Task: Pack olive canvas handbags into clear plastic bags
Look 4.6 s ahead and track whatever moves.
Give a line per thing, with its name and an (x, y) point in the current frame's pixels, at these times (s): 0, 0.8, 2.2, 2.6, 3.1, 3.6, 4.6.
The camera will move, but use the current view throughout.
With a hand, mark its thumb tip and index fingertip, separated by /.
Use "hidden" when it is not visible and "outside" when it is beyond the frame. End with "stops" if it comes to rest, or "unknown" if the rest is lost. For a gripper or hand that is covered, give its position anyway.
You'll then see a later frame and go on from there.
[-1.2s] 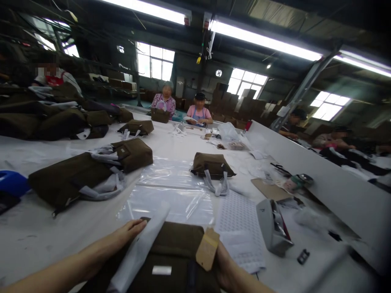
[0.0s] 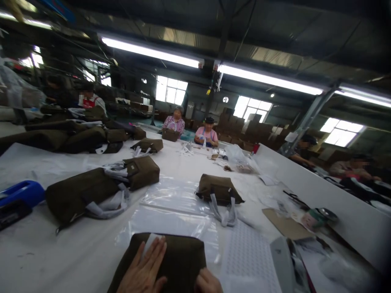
olive canvas handbag: (162, 267) (167, 273) (165, 270) (165, 267) (165, 269) (165, 269) (167, 243)
brown cardboard hang tag: hidden (193, 265) (201, 276) (207, 278) (216, 277) (190, 262) hidden
left hand: (164, 271)/(169, 243) (169, 271)/(170, 240) (169, 254)/(168, 228) (167, 256)/(167, 229) (167, 256)/(168, 229) (166, 257)/(167, 229) (165, 252)/(172, 232)
right hand: (190, 287)/(197, 291) (196, 267)/(198, 264) (207, 286)/(201, 266) (212, 269)/(202, 263) (219, 276)/(210, 264) (197, 256)/(193, 263) (171, 259)/(175, 234)

